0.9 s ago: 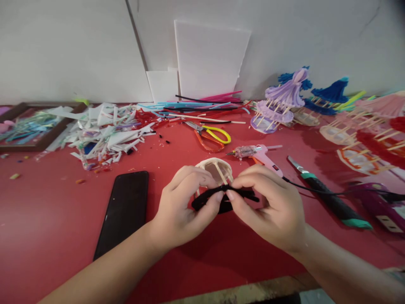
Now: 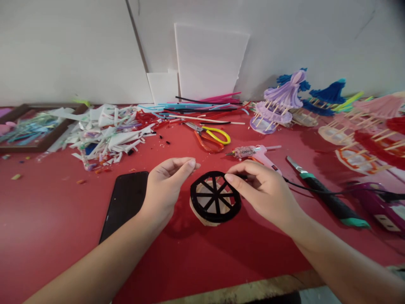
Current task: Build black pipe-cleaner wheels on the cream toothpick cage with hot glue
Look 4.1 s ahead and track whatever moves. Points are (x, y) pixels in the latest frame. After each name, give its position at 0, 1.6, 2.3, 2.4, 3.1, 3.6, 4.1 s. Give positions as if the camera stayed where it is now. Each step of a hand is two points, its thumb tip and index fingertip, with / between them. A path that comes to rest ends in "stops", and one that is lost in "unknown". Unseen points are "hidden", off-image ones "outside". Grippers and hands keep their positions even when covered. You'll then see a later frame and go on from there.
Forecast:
cream toothpick cage with black pipe-cleaner wheel: (215, 198) (217, 187) (202, 181) (202, 183) (204, 181) (204, 179) (202, 178)
pink hot glue gun: (257, 155) (258, 154) (258, 154) (258, 155) (273, 150) stops
left hand: (195, 161)/(191, 162) (222, 206)/(227, 205) (193, 199)/(198, 195) (194, 199)/(198, 195) (206, 196)/(209, 195) (210, 193)/(213, 196) (208, 191)/(208, 193)
right hand: (227, 175)/(227, 179) (263, 148)/(264, 159) (272, 171)/(271, 167) (276, 174)/(273, 171) (248, 188)/(247, 184) (225, 194)/(218, 195) (213, 182)/(218, 184)

